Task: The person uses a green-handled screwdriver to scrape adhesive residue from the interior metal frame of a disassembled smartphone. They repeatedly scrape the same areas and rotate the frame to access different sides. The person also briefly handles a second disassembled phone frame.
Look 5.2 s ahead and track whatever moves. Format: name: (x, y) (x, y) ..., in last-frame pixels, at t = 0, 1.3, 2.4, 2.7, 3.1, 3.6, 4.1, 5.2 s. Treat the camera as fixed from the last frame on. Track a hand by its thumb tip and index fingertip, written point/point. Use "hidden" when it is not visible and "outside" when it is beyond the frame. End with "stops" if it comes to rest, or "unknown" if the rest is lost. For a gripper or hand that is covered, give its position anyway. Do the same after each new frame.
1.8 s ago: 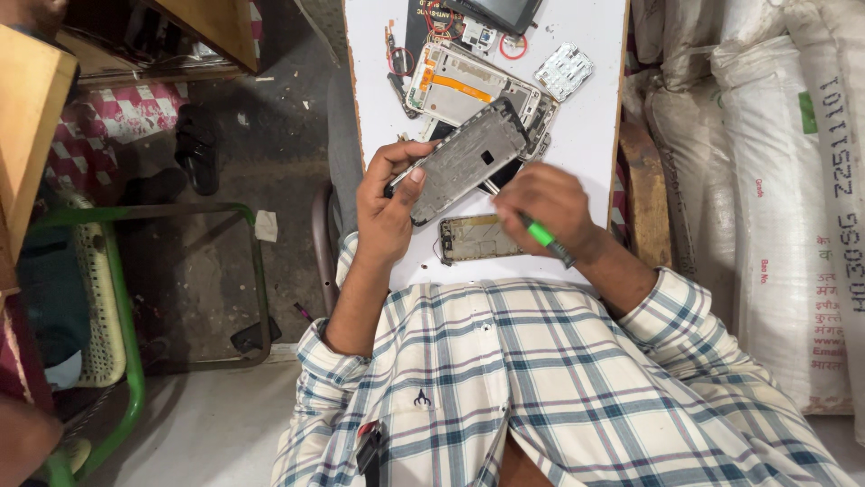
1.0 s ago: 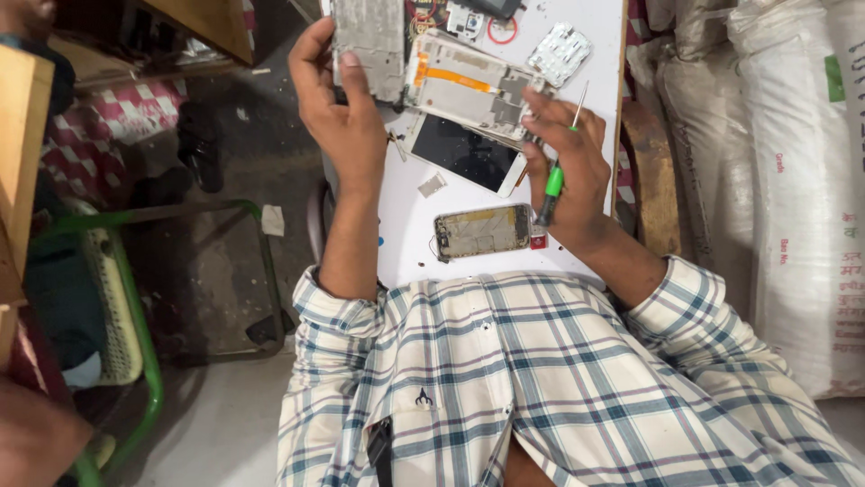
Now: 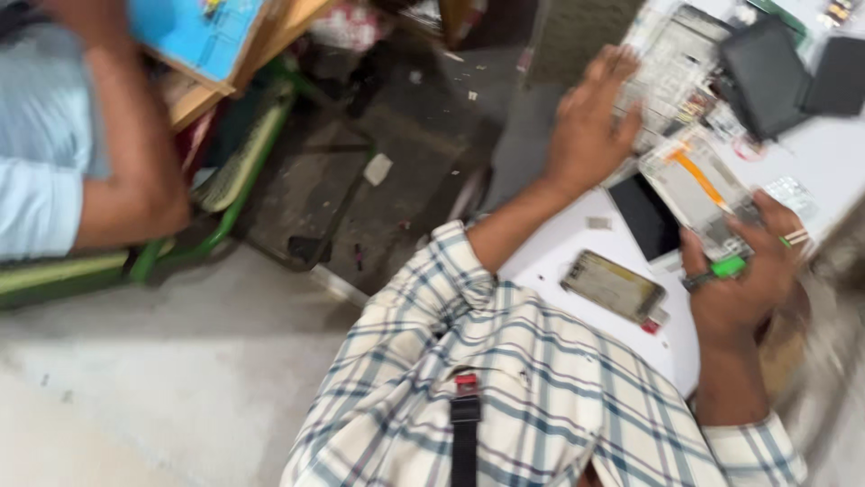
green-handled screwdriver: (730, 266) (730, 323) (779, 299) (780, 301) (778, 301) (779, 300) (779, 302) (806, 313)
grey metal phone frame: (673, 73) (683, 119) stops
white phone frame with orange ribbon cable: (703, 192) (678, 233) (679, 211) (676, 216) (672, 219) (673, 221) (671, 222) (681, 226)
left hand: (636, 104)/(632, 58) (645, 188)/(678, 198) (664, 184)/(690, 169) (664, 195)/(684, 182) (667, 201)/(679, 191) (667, 205)/(689, 195) (665, 205)/(689, 196) (647, 181)/(686, 198)
right hand: (681, 232)/(726, 225) (718, 280)/(735, 264) (754, 258)/(766, 251) (756, 256)/(767, 253) (756, 255)/(767, 250) (758, 255)/(770, 252) (759, 254)/(765, 249) (798, 284)/(802, 259)

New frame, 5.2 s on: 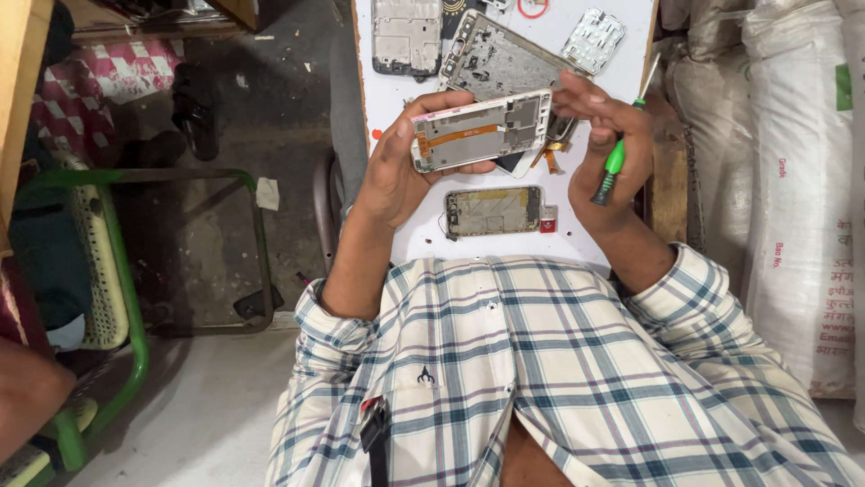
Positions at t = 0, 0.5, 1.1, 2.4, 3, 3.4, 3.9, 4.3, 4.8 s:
green-handled screwdriver: (618, 154) (607, 152) (626, 130) (607, 139) (666, 149) (581, 146) (522, 172) (522, 154) (517, 154)
white phone frame with orange ribbon cable: (480, 131) (488, 130) (533, 139) (508, 142) (440, 119) (420, 114) (430, 106) stops
left hand: (407, 118)/(466, 103) (426, 153)/(461, 131) (523, 213)/(520, 153) (488, 168)/(491, 142) (394, 129)/(480, 120) (372, 123)/(454, 92) (384, 124)/(462, 88) (378, 111)/(462, 91) (386, 100)/(466, 89)
right hand: (595, 132)/(590, 103) (568, 138)/(580, 103) (578, 114)/(599, 97) (554, 129)/(580, 109) (633, 122)/(655, 84) (565, 166)/(553, 120) (488, 175)/(473, 164) (501, 154)/(471, 146) (500, 155)/(467, 145)

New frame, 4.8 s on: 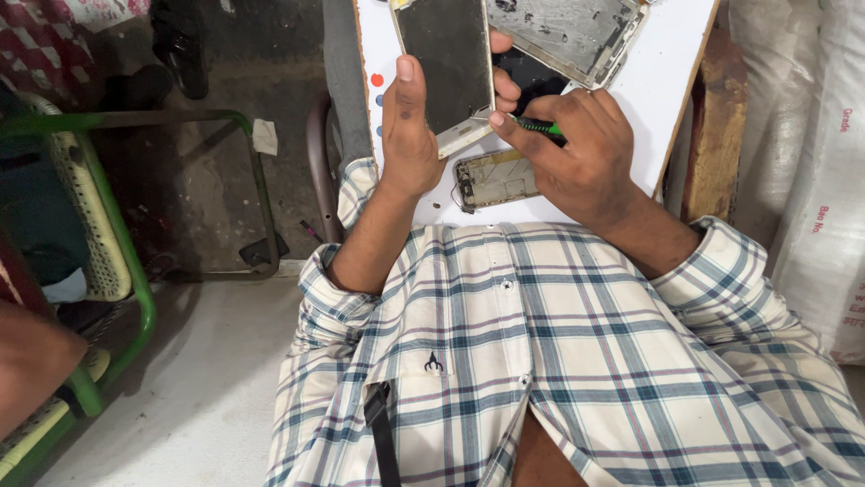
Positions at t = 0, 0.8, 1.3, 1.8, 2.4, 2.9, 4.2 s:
white phone frame with orange ribbon cable: (447, 65) (454, 75) (451, 77) (451, 78) (451, 81) stops
left hand: (394, 61)/(491, 47) (399, 58)/(495, 47) (391, 55)/(489, 54) (387, 54)/(485, 55) (391, 61)/(482, 70) (404, 65)/(471, 77) (398, 67)/(484, 71)
right hand: (525, 127)/(488, 117) (504, 139)/(486, 125) (518, 124)/(486, 116) (528, 125)/(488, 116) stops

